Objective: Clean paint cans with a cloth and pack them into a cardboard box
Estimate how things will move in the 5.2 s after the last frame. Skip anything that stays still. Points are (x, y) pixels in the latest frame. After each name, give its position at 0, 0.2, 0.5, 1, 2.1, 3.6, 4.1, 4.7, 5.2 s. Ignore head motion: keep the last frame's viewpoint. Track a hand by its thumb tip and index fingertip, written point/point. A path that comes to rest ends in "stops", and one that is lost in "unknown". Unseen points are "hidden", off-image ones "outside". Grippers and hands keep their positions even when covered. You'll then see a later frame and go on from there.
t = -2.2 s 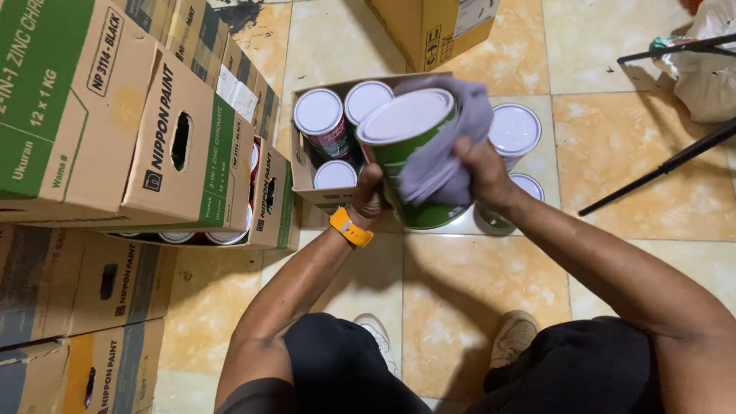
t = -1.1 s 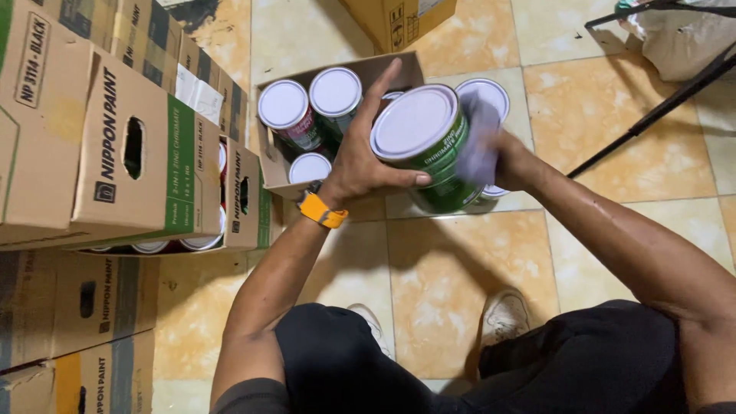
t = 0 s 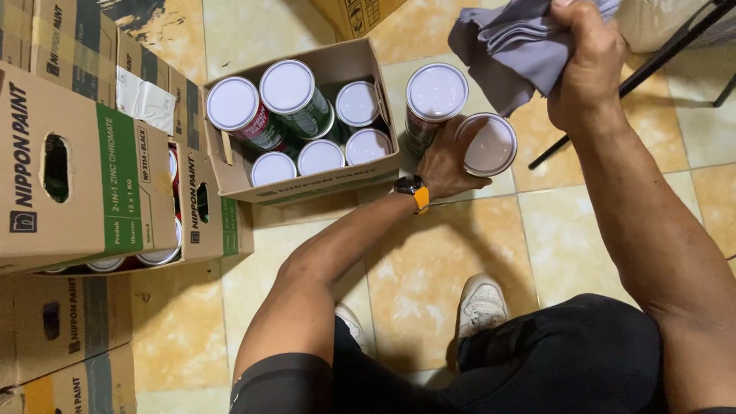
gray-purple cloth: (512, 48) (497, 46) (453, 33) (474, 79) (525, 42) (339, 36) (270, 54) (303, 41) (312, 35)
green and red paint can: (484, 146) (478, 143) (479, 135) (467, 137) (518, 71) (496, 112) stops
green and red paint can: (435, 98) (435, 98) (435, 98) (431, 72) (474, 54) (454, 91) stops
green and red paint can: (296, 98) (296, 98) (296, 98) (296, 98) (296, 98) (316, 86) (305, 87) (306, 87) (318, 88)
left hand: (484, 183)/(483, 120) (486, 176)/(475, 120) (490, 170)/(471, 92) (440, 126)/(453, 79) (480, 92)/(478, 37) (332, 108)/(299, 43) (349, 97)/(221, 18) (344, 114)/(201, 24) (363, 113)/(223, 25)
right hand: (571, 5)/(554, 11) (540, 13)/(526, 11) (459, 39)/(455, 35) (460, 127)/(474, 91) (488, 94)/(531, 51) (355, 41)/(351, 20) (280, 79)/(251, 40) (303, 50)/(301, 34) (309, 46)/(302, 29)

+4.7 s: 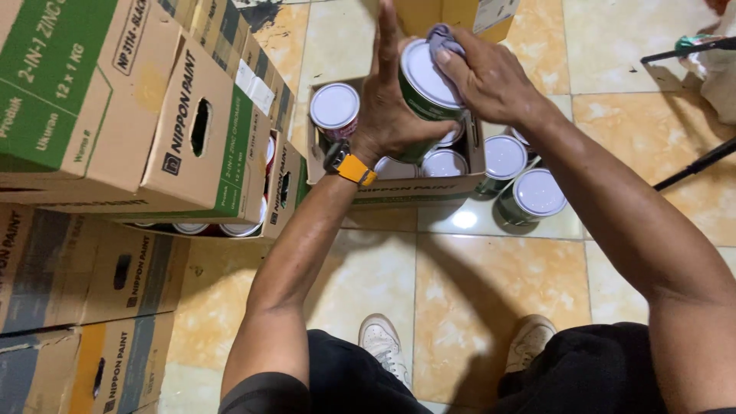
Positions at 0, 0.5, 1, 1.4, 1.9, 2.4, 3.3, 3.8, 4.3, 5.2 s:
gray-purple cloth: (444, 46) (456, 41) (462, 50) (518, 58) (548, 50) (504, 60) (515, 79) (451, 16) (460, 49) (488, 66)
green and red paint can: (434, 86) (445, 89) (465, 98) (503, 84) (532, 69) (497, 71) (493, 117) stops
green and red paint can: (337, 113) (337, 113) (337, 113) (337, 113) (337, 113) (337, 99) (352, 74) (428, 69) (443, 97) (481, 94)
left hand: (454, 118)/(383, 13) (472, 120)/(400, 17) (483, 126)/(430, 20) (520, 123)/(502, 28) (534, 112)/(533, 25) (365, 126)/(328, 67) (375, 90)/(330, 32) (450, 70)/outside (464, 99)/(415, 24) (500, 134)/(477, 37)
right hand: (446, 52)/(440, 41) (456, 49)/(443, 37) (465, 65)/(454, 25) (496, 114)/(500, 36) (524, 92)/(543, 41) (489, 94)/(509, 40) (513, 70)/(518, 67) (424, 76)/(419, 22) (439, 92)/(424, 48) (477, 118)/(470, 44)

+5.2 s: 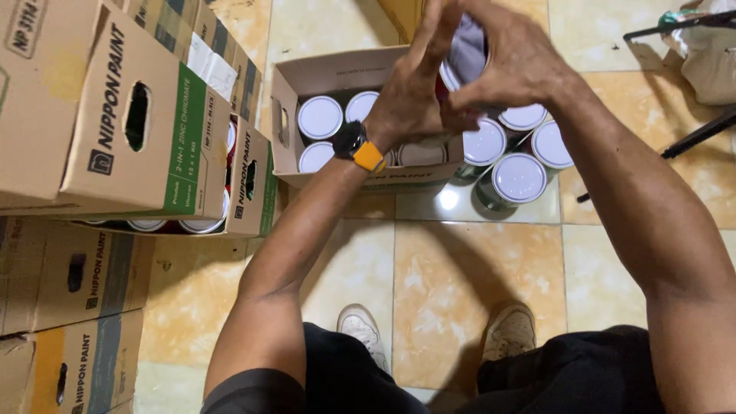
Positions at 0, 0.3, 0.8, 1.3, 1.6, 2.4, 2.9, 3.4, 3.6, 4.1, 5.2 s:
gray-purple cloth: (467, 48) outside (518, 28) (499, 52) (505, 50) (542, 19) (429, 27) (475, 13) (435, 48) (478, 18) (524, 73)
green and red paint can: (460, 80) (513, 20) (509, 54) (501, 74) (500, 72) (504, 65) stops
green and red paint can: (422, 154) (422, 154) (422, 154) (422, 154) (427, 164) (428, 128) (377, 43) (407, 51) (397, 40) (431, 52) (464, 50)
left hand: (481, 123)/(453, 15) (408, 103)/(385, 25) (353, 155)/(340, 100) (394, 158)/(394, 108) (416, 158)/(424, 145) (405, 161)/(423, 105) (392, 55)/outside (425, 120)/outside (416, 104)/outside (443, 109)/outside (463, 111)/outside
right hand: (456, 107)/(448, 23) (514, 6)/outside (493, 44)/(531, 6) (482, 66)/(508, 38) (497, 62)/(508, 42) outside (406, 116)/outside (413, 98)/(452, 12) (401, 100)/outside (462, 38)/(456, 41) (539, 44)/(519, 85)

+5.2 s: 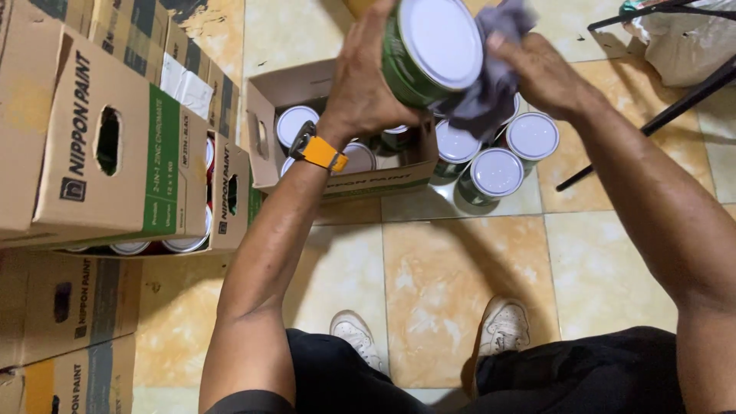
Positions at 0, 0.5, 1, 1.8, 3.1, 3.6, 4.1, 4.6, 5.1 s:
gray-purple cloth: (492, 69) (496, 23) (598, 27) (545, 71) (410, 62) (461, 45) (464, 62) (496, 71) (546, 34)
green and red paint can: (431, 52) (471, 53) (570, 53) (540, 87) (559, 105) stops
green and red paint can: (397, 133) (397, 133) (397, 133) (395, 107) (359, 76) (371, 104) (370, 94) (390, 64) (408, 71)
left hand: (438, 110)/outside (478, 86)/outside (371, 162)/(356, 128) (395, 125)/(387, 87) (406, 103)/(312, 15) (402, 126)/outside (320, 83)/outside (305, 11)/outside (359, 98)/(372, 27)
right hand: (502, 40)/(490, 80) (472, 84)/(473, 33) (570, 43)/(607, 27) (519, 91)/(562, 64) (404, 69)/(392, 24) (438, 83)/(439, 38) (437, 78)/(418, 47) (447, 98)/(424, 96) (477, 95)/(426, 65)

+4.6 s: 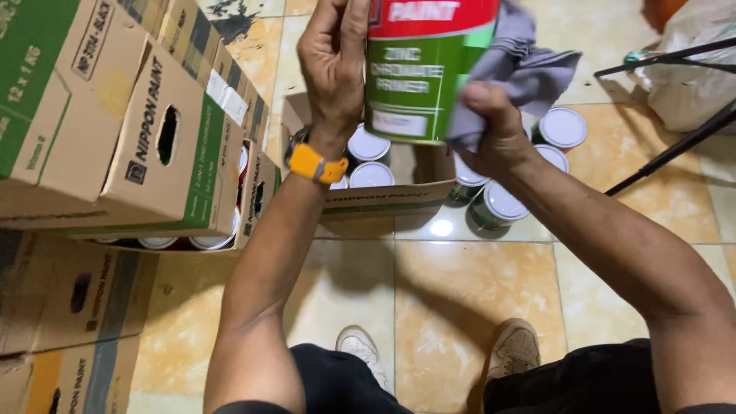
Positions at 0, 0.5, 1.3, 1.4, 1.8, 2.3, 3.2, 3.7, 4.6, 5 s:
gray-purple cloth: (515, 75) (557, 48) (551, 63) (531, 73) (492, 119) (555, 71) (567, 196) (552, 202) (509, 69) (367, 91)
green and red paint can: (425, 63) (439, 73) (438, 63) (435, 62) (446, 55) (519, 98) (558, 220) (548, 217) (554, 216) (554, 216)
green and red paint can: (370, 176) (370, 176) (370, 176) (370, 176) (370, 176) (370, 176) (374, 168) (375, 177) (391, 122) (359, 113)
left hand: (362, 11)/outside (397, 89)/(414, 30) (381, 65)/(395, 19) (403, 76)/(376, 8) (434, 81)/(380, 6) (533, 157)/(502, 56) (370, 185)/(348, 181) (373, 168)/(356, 168) (389, 146)/(380, 74) (362, 69)/(313, 13)
right hand: (472, 96)/(450, 96) (497, 96)/(451, 73) (527, 61)/(464, 36) (506, 68)/(502, 33) (523, 76)/(456, 60) (510, 109)/(509, 76) (553, 228)/(582, 196) (532, 223)/(570, 201) (495, 51)/(482, 50) (361, 136)/(330, 63)

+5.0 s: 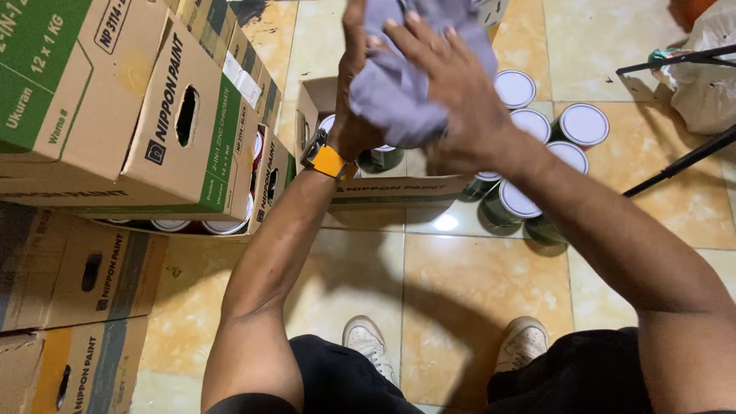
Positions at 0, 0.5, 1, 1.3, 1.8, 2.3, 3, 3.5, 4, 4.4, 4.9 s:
gray-purple cloth: (408, 75) (423, 63) (558, 79) (564, 100) (539, 97) (532, 80) (527, 77) (488, 43) (453, 56) (450, 86) (461, 90)
green and red paint can: (397, 98) (412, 101) (506, 146) (531, 255) (515, 253) stops
green and red paint can: (383, 155) (383, 155) (383, 155) (383, 155) (383, 155) (383, 155) (388, 139) (420, 91) (446, 94) (437, 101) (446, 112)
left hand: (400, 55)/outside (453, 119)/(388, 7) (505, 194)/(503, 98) (514, 281)/(557, 217) (501, 277)/(536, 232) (507, 241)/(524, 222) (399, 154)/(378, 122) (427, 119)/(406, 43) (487, 139)/(415, 9) (463, 91)/(418, 20) (479, 112)/(421, 18)
right hand: (399, 120)/(374, 46) (417, 93)/(388, 68) (591, 36)/(585, 50) (592, 59)/(585, 73) (557, 67)/(552, 80) (557, 42)/(551, 55) (547, 49)/(538, 66) (497, 30)/(493, 34) (453, 94)/(417, 79) (425, 139)/(420, 77) (451, 156)/(432, 98)

